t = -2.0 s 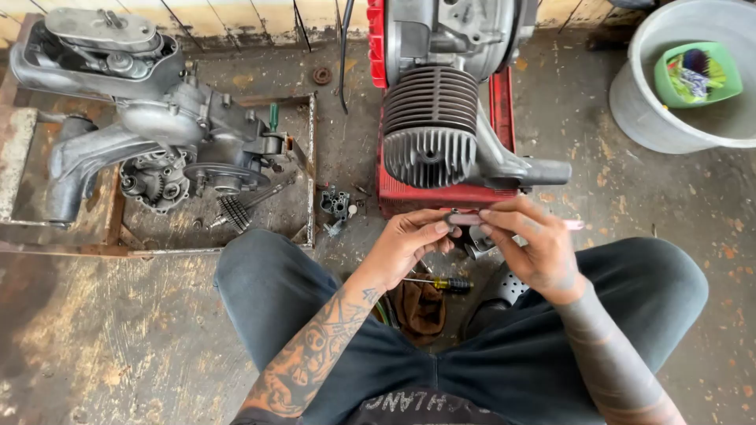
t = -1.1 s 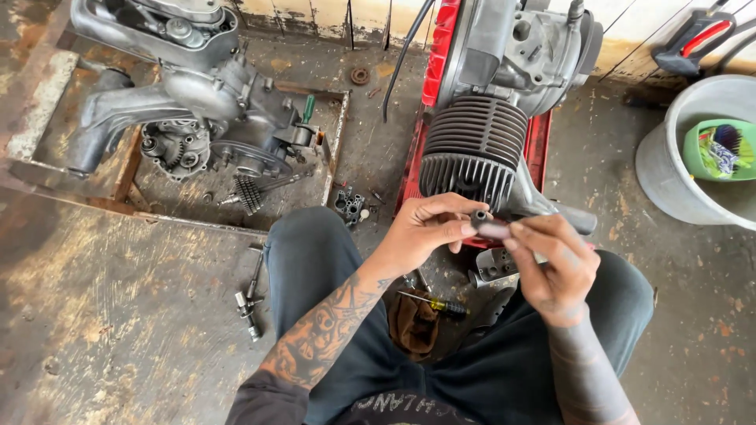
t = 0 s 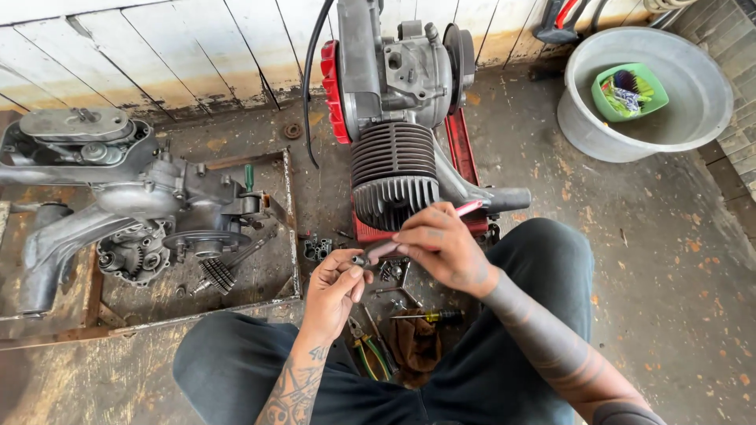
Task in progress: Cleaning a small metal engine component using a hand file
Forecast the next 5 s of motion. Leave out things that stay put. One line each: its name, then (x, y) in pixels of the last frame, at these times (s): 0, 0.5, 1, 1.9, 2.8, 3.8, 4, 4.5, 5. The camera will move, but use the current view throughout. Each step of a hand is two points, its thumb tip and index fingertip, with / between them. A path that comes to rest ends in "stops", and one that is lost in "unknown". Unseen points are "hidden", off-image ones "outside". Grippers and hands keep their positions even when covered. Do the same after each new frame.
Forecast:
small cylindrical metal fitting: (359, 261) (360, 263) (384, 266) (381, 263) (381, 270) (375, 270) stops
pink-handled hand file: (425, 229) (408, 242) (450, 242) (428, 246) (435, 254) (439, 252) (437, 256) stops
left hand: (358, 269)/(361, 249) (354, 271)/(361, 253) (377, 275)/(383, 258) (374, 277)/(378, 259) (379, 286)/(376, 265) (374, 286)/(372, 265) (370, 286)/(368, 265) stops
right hand: (400, 247)/(395, 241) (381, 268)/(376, 262) (425, 276)/(415, 260) (404, 264)/(399, 257) (411, 267)/(408, 263) (421, 267)/(414, 255) stops

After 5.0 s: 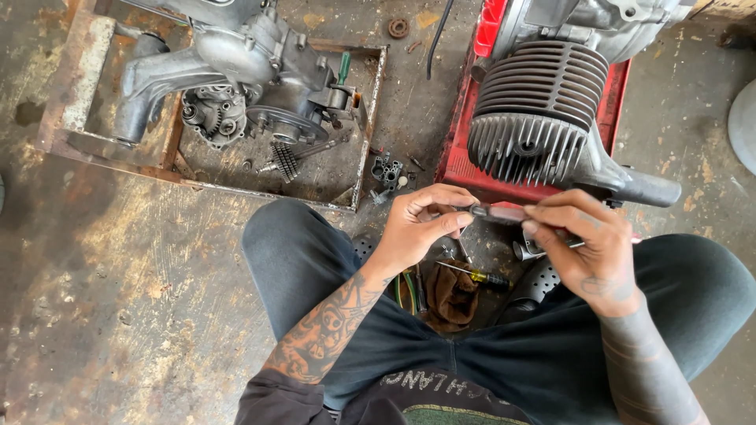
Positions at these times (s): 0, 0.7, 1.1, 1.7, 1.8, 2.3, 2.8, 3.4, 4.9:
small cylindrical metal fitting: (476, 210) (471, 211) (445, 192) (467, 203) (474, 212) (477, 208) (472, 209) (477, 219) (502, 193)
pink-handled hand file: (560, 224) (548, 230) (553, 235) (544, 231) (540, 232) (561, 213) (552, 220) (554, 225) (532, 209)
left hand: (464, 223)/(467, 206) (460, 222)/(464, 201) (427, 190)/(442, 179) (451, 199)/(459, 200) (460, 206)/(466, 204) (461, 213)/(474, 201) (459, 210)/(481, 198) (464, 223)/(477, 199) (485, 200)/(498, 179)
right hand: (527, 230)/(529, 213) (518, 237)/(519, 221) (524, 240)/(521, 225) (518, 233)/(521, 216) (509, 227)/(513, 215) (525, 222)/(529, 203) (515, 230)/(518, 212) (518, 236)/(520, 219) (520, 215)/(513, 203)

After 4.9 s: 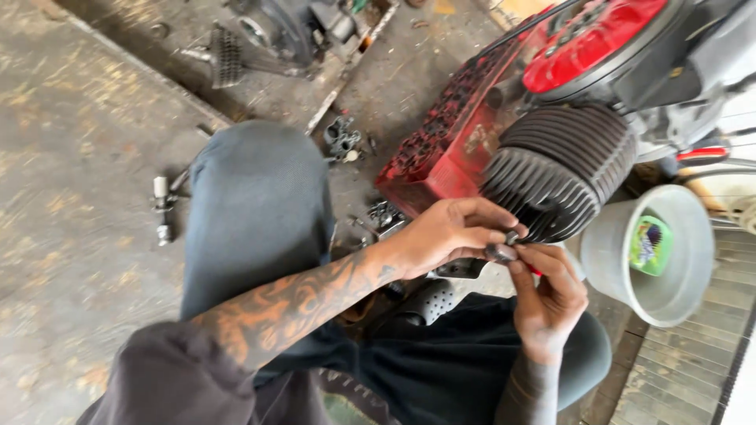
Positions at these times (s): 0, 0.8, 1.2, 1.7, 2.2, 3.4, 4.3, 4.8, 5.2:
small cylindrical metal fitting: (510, 240) (524, 251) (492, 256) (482, 265) (488, 267) (491, 275) (488, 265) stops
pink-handled hand file: (529, 267) (564, 281) (553, 293) (548, 302) (567, 301) (560, 303) (555, 301) (547, 302) (553, 294)
left hand: (494, 239)/(510, 223) (504, 253)/(522, 235) (476, 264)/(496, 241) (470, 279)/(495, 250) (474, 272)/(496, 248) (475, 277)/(496, 259) (474, 263)/(488, 253) stops
right hand: (512, 265)/(516, 253) (534, 277)/(550, 266) (512, 285)/(521, 271) (517, 289)/(529, 274) (534, 290)/(549, 277) (525, 297)/(541, 282) (528, 291)/(543, 281) (517, 291)/(532, 277) (531, 286)/(542, 273)

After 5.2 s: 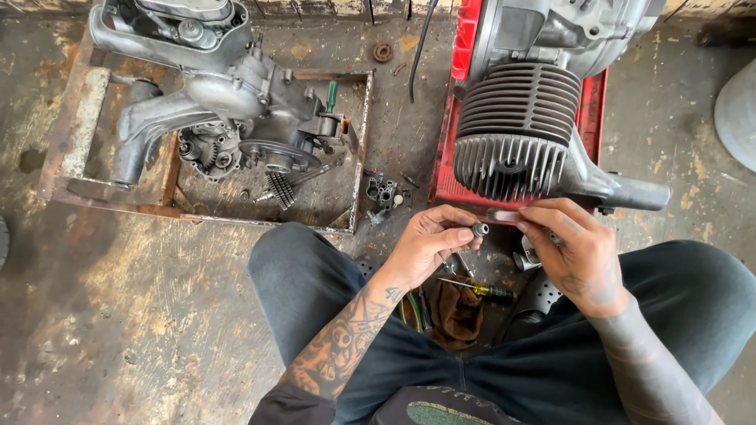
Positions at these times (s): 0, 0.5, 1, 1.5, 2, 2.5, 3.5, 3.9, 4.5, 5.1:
pink-handled hand file: (549, 224) (535, 237) (547, 222) (535, 235) (551, 221) (533, 235) (536, 241) (546, 235) (540, 234) (541, 238)
left hand: (464, 236)/(471, 223) (468, 234)/(473, 215) (459, 230)/(473, 213) (457, 230)/(475, 215) (458, 228)/(477, 207) (462, 234)/(477, 211) (461, 234)/(468, 220) (467, 242)/(470, 224) (465, 229)/(474, 226) (457, 222)/(471, 230)
right hand: (525, 228)/(523, 212) (504, 238)/(504, 229) (521, 226)/(523, 211) (507, 243)/(504, 229) (523, 225)/(524, 211) (505, 245)/(502, 230) (509, 249)/(507, 231) (517, 241)/(519, 224) (512, 239)/(511, 226) (509, 237)/(508, 233)

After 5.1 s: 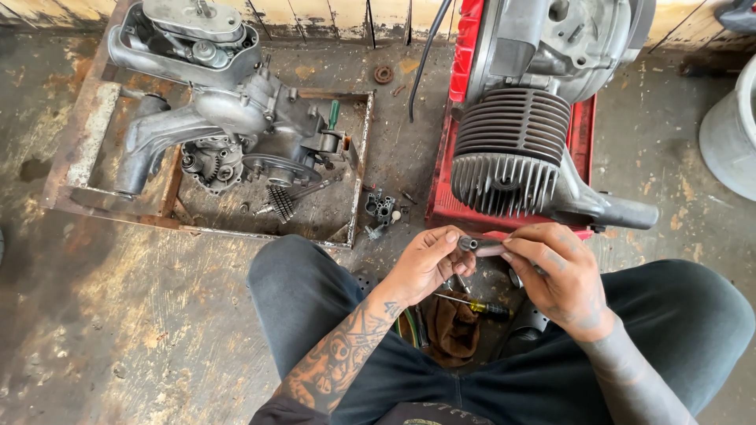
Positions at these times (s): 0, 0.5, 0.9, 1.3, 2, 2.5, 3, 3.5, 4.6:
right hand: (505, 249)/(505, 245) (510, 247)/(511, 238) (508, 255)/(505, 238) (518, 246)/(516, 231) (515, 251)/(514, 235) (509, 258)/(506, 242) (515, 252)/(515, 236) (508, 253)/(507, 236) (508, 262)/(507, 246)

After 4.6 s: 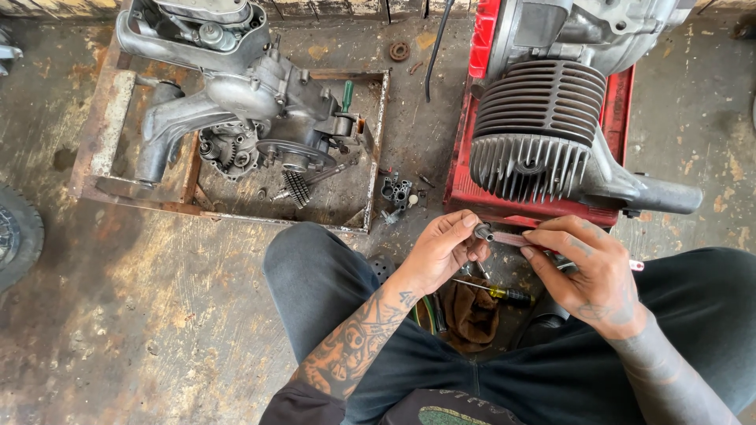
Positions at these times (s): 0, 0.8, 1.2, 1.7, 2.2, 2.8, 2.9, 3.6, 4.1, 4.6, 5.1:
right hand: (528, 254)/(528, 237) (538, 248)/(537, 229) (526, 251)/(526, 231) (529, 252)/(528, 234) (538, 247)/(541, 228) (533, 253)/(531, 235) (535, 250)/(535, 231) (534, 248)/(534, 230) (535, 251)/(532, 233) stops

